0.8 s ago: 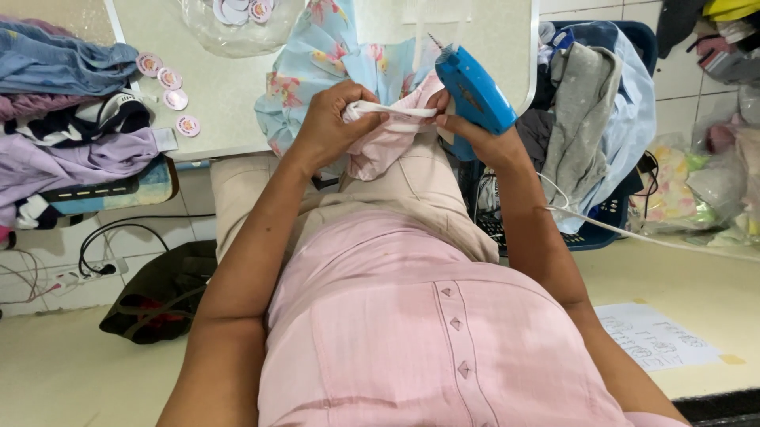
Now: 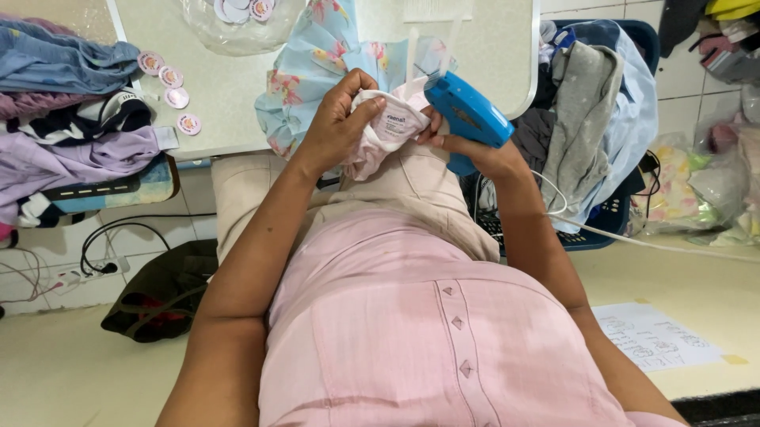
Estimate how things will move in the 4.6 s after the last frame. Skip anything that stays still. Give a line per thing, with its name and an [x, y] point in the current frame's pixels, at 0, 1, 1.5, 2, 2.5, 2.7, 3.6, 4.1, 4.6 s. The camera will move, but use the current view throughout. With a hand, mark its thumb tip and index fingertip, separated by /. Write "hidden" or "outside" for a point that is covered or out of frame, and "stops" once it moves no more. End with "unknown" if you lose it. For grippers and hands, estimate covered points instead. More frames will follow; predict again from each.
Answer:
blue tagging gun: [467, 110] [448, 93] [450, 97] [451, 99] [441, 124] [440, 143] [423, 163] [463, 152] [466, 142]
small dress with pink top and blue floral skirt: [362, 89] [353, 96] [346, 98] [346, 99] [331, 100] [331, 100] [331, 100] [352, 95] [345, 92]
round pink paper tag: hidden hidden hidden outside [315, 64] [333, 81] [385, 117] hidden hidden
left hand: [381, 98]/[373, 105] [357, 95]/[353, 93] outside outside [332, 75]/[308, 48] [341, 82]/[326, 74] [387, 120]/[380, 110] [367, 97]/[368, 73] [395, 113]/[391, 115]
right hand: [433, 140]/[435, 130] [417, 116]/[420, 98] [422, 117]/[422, 106] [422, 118]/[423, 109] [412, 131]/[417, 121] [407, 145]/[412, 119] [398, 161]/[402, 156] [419, 160]/[423, 151] [425, 152]/[426, 130]

